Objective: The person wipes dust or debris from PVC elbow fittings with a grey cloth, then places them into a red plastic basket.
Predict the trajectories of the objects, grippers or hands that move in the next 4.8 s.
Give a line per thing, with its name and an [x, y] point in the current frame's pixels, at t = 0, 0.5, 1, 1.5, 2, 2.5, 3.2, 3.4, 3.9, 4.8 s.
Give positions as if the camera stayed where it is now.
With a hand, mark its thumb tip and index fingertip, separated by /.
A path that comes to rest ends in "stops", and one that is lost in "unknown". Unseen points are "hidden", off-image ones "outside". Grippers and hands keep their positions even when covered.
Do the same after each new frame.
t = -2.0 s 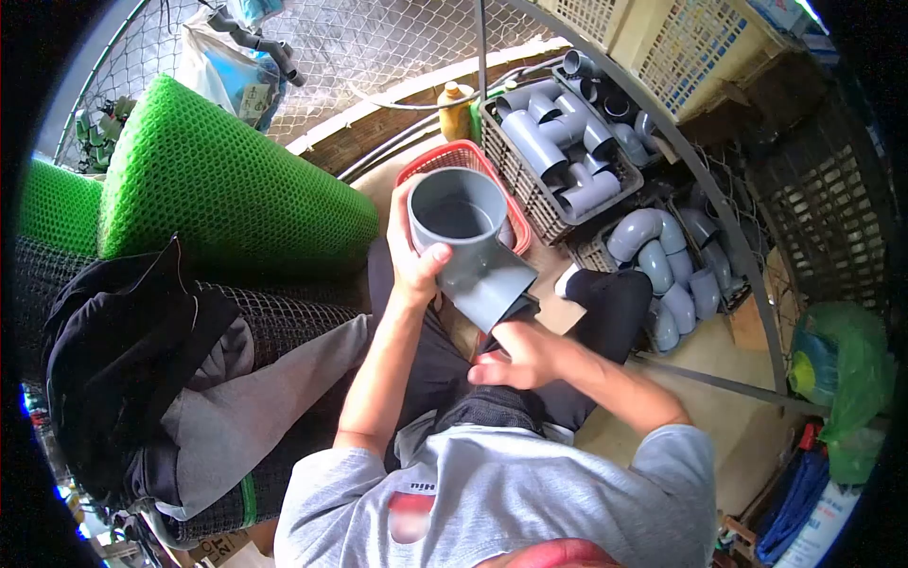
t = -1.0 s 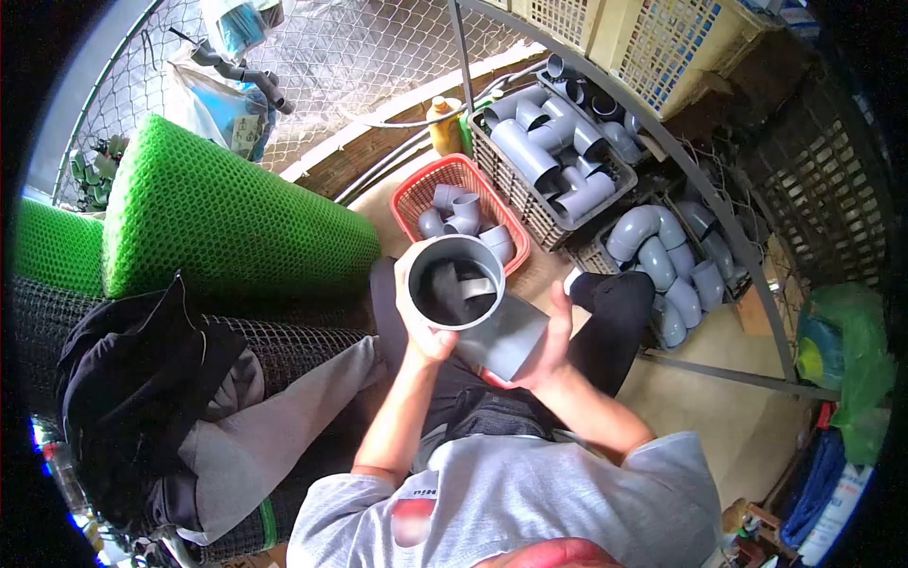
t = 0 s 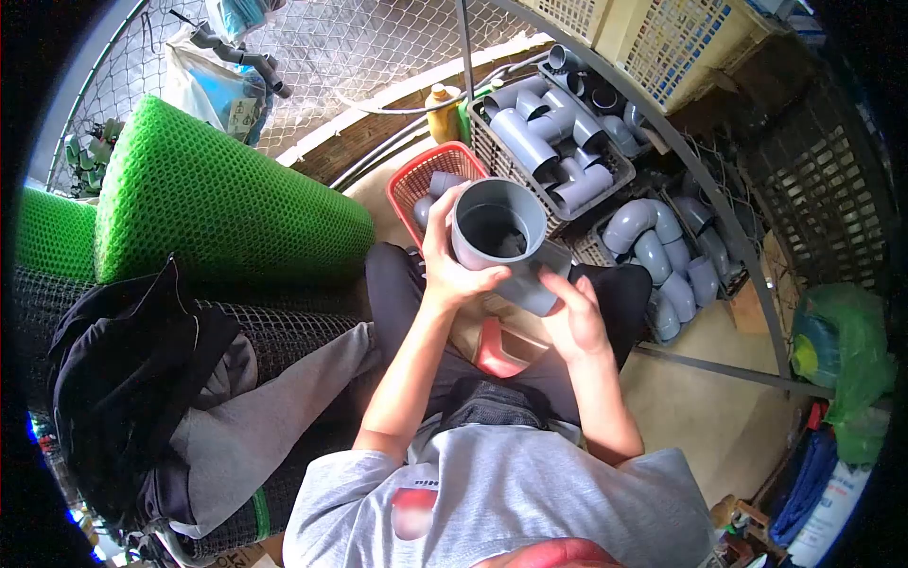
dark cloth with grey stripe: [494, 234] [544, 303] [563, 238] [553, 243] [508, 267] [530, 293] [454, 196] [443, 183] [433, 182] [491, 178]
grey PVC elbow fitting: [511, 248] [476, 227] [506, 272] [517, 284] [506, 245] [437, 223] [424, 190] stops
grey PVC elbow fitting: [566, 60] [566, 60] [566, 60] [566, 60] [566, 60] [566, 60] [566, 60] [566, 60] [569, 58] [517, 231]
left hand: [510, 272]/[461, 179] [468, 250]/[464, 216] [513, 258]/[492, 230] [534, 303]/[504, 237] [509, 273]/[477, 230] [443, 225]/[415, 226] [456, 200]/[456, 196] [442, 199]/[443, 191] [428, 197]/[430, 189] [499, 213]/[503, 194]
right hand: [548, 274]/[539, 250] [554, 295]/[549, 282] [527, 279]/[527, 248] [536, 275]/[531, 253] [516, 276]/[501, 278] [526, 294]/[528, 299] [579, 128]/[579, 132] [576, 91]/[584, 86] [583, 69]/[591, 69] [566, 238]/[567, 225]

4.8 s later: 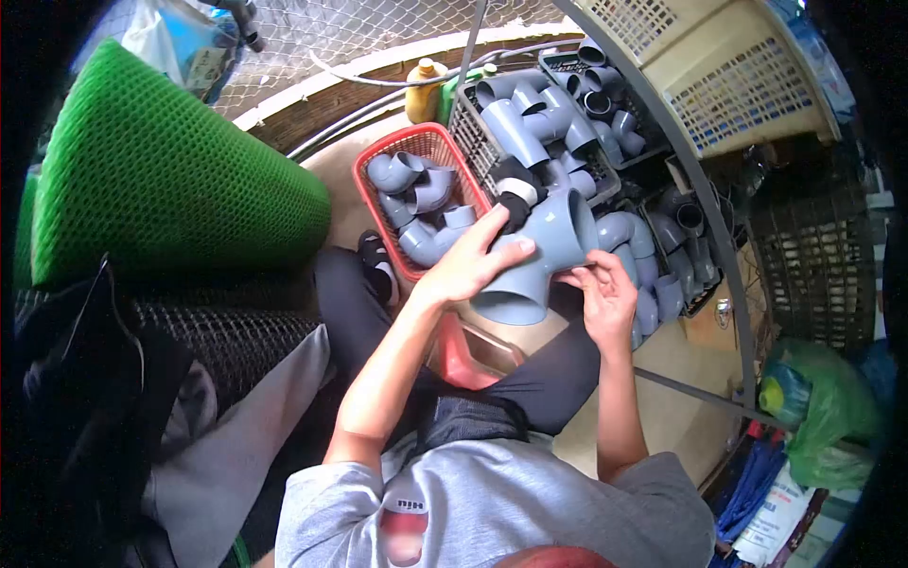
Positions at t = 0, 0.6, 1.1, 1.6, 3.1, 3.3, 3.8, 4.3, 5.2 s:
dark cloth with grey stripe: [515, 192] [527, 320] [517, 290] [525, 306] [563, 212] [549, 234] [489, 253] [543, 336] [559, 280]
grey PVC elbow fitting: [536, 258] [577, 325] [559, 292] [511, 260] [568, 274] [577, 260] [544, 305] [529, 292] [543, 242]
left hand: [525, 238]/[522, 210] [549, 416]/[552, 341] [533, 361]/[532, 309] [535, 376]/[535, 350] [551, 246]/[527, 196] [541, 273]/[510, 217] [491, 272]/[505, 258] [518, 365]/[534, 339] [555, 349]/[561, 317]
right hand: [581, 268]/[584, 254] [604, 296]/[546, 269] [620, 295]/[591, 257] [565, 290]/[524, 272] [549, 311]/[618, 251] [545, 306]/[626, 246] [568, 293]/[541, 256] [580, 287]/[532, 273] [597, 272]/[545, 249]

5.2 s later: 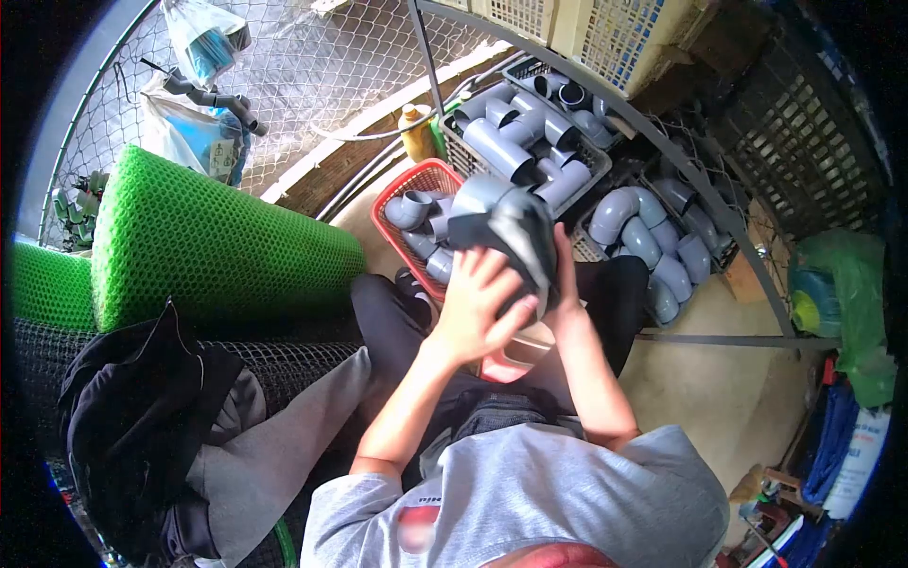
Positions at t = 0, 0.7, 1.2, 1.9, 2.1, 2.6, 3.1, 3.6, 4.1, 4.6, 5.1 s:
dark cloth with grey stripe: [511, 244] [489, 253] [488, 253] [462, 258] [473, 240] [453, 229] [505, 253] [520, 235] [517, 239] [456, 227] [488, 256]
grey PVC elbow fitting: [499, 220] [506, 226] [485, 223] [495, 241] [501, 234] [492, 245] [497, 285] [506, 298] [499, 257] [493, 221] [529, 255]
left hand: [525, 305]/[524, 276] [506, 292]/[486, 246] [490, 294]/[480, 254] [466, 273]/[454, 235] [460, 253]/[458, 224] [456, 234]/[463, 201] [506, 233]/[509, 217] [509, 226]/[514, 193] [498, 259]/[484, 195] [432, 239]/[474, 220] [524, 310]/[495, 245]
right hand: [551, 230]/[510, 227] [505, 260]/[534, 212] [516, 260]/[512, 208] [482, 276]/[525, 215] [481, 263]/[531, 207] [484, 273]/[528, 214] [474, 286]/[500, 236] [530, 276]/[549, 225] [526, 280]/[551, 229] [528, 266]/[546, 229] [509, 285]/[518, 240]

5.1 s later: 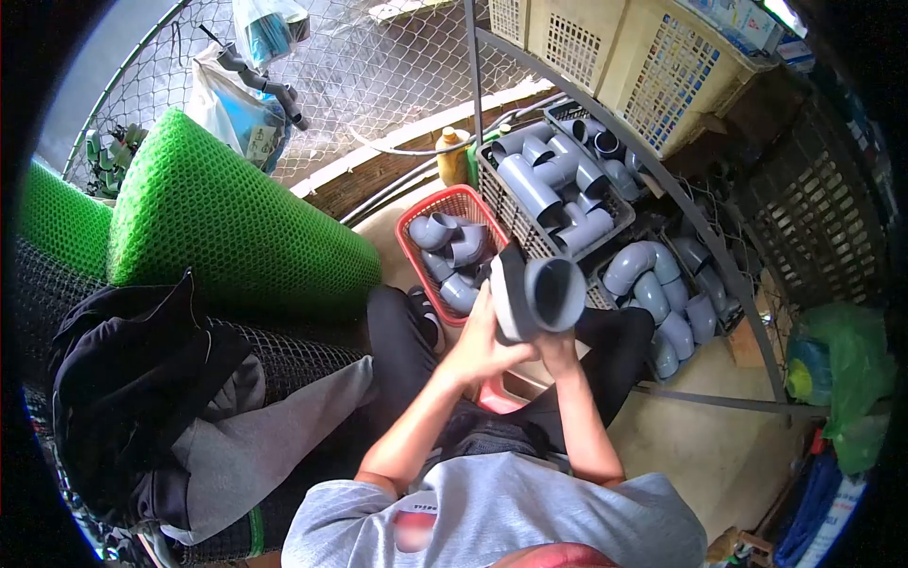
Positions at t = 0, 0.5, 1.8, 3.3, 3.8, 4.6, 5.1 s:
dark cloth with grey stripe: [509, 291] [490, 293] [465, 327] [510, 338] [500, 292] [453, 241] [460, 252]
grey PVC elbow fitting: [548, 295] [537, 314] [479, 256] stops
grey PVC elbow fitting: hidden hidden hidden hidden hidden [577, 126] [596, 142]
left hand: [534, 347]/[517, 281] [507, 305]/[511, 312] [470, 311]/[474, 314] [493, 334]/[485, 330] [503, 276]/[497, 280] [452, 238]/[449, 234] [450, 241]/[454, 240]
right hand: [524, 321]/[539, 279] [547, 312]/[557, 281] [486, 292]/[483, 291] [528, 337]/[537, 330] [524, 274]/[518, 265] [574, 130]/[580, 133] [614, 151]/[617, 151]

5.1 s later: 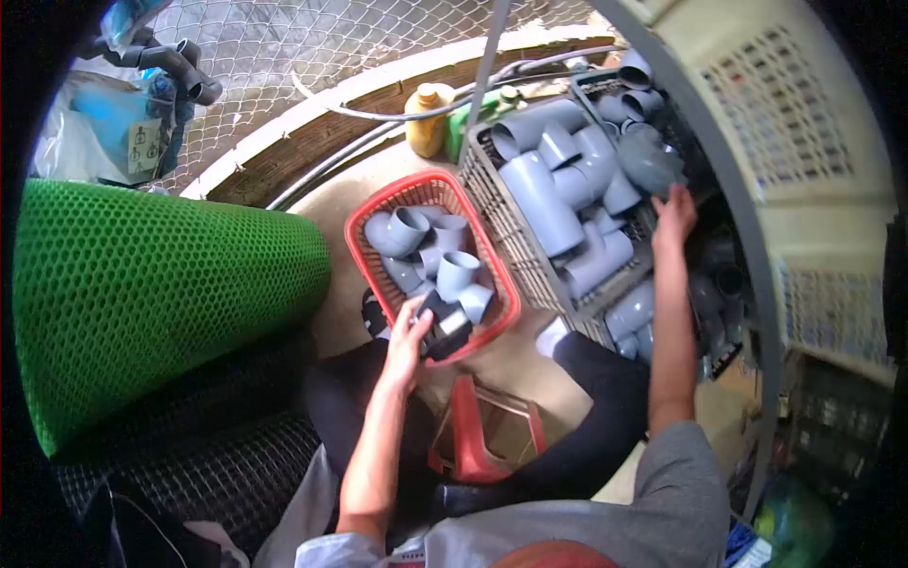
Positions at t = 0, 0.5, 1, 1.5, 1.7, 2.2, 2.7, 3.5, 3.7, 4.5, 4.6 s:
dark cloth with grey stripe: [444, 327] [458, 438] [526, 517] [536, 517] [540, 509] [531, 455] [490, 425] [486, 433] [489, 464] [547, 472] [536, 445]
grey PVC elbow fitting: [648, 159] [501, 449] [557, 465] [568, 486] [554, 493] [574, 466] [541, 453] [546, 471] [544, 476] [557, 512] [561, 516]
left hand: [430, 312]/[434, 299] [460, 415]/[472, 371] [541, 527]/[553, 512] [543, 524]/[559, 502] [547, 511]/[565, 484] [555, 460]/[537, 399] [521, 432]/[517, 417] [533, 446]/[505, 408] [531, 473]/[485, 431] [563, 458]/[581, 430] [548, 431]/[566, 404]
right hand: [673, 184]/[672, 180] [551, 476]/[553, 461] [573, 462]/[546, 431] [570, 481]/[560, 447] [560, 487]/[569, 435] [563, 467]/[598, 407] [582, 440]/[548, 410] [568, 483]/[567, 416] [573, 453]/[550, 407] [611, 485]/[595, 429] [614, 493]/[603, 431]

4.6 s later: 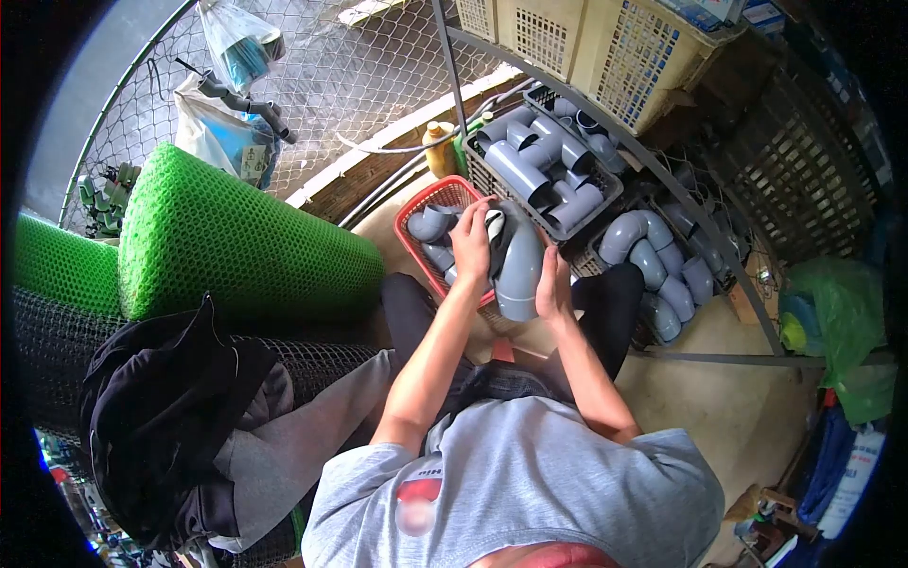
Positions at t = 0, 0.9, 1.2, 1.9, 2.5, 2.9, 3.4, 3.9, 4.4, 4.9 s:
dark cloth with grey stripe: [495, 233] [509, 243] [516, 260] [518, 255] [497, 275] [519, 273] [552, 315] [529, 290] [449, 252] [451, 242]
grey PVC elbow fitting: [518, 266] [500, 269] [484, 268] [479, 252] [462, 227] [480, 233] [467, 288] [445, 256] stops
left hand: [491, 210]/[502, 202] [475, 277]/[455, 241] [493, 288]/[454, 229] [505, 275]/[428, 219] [457, 233]/[399, 211] [488, 234]/[435, 210] [455, 268]/[473, 277] [463, 264]/[462, 268] [458, 244]/[461, 238] [458, 242]/[454, 232]
right hand: [551, 246]/[538, 224] [550, 253]/[531, 230] [536, 232]/[530, 198] [509, 208]/[490, 194] [514, 235]/[506, 204] [532, 239]/[519, 236] [568, 292]/[558, 297] [549, 263]/[531, 269] [572, 167]/[572, 167] [628, 145]/[632, 147]

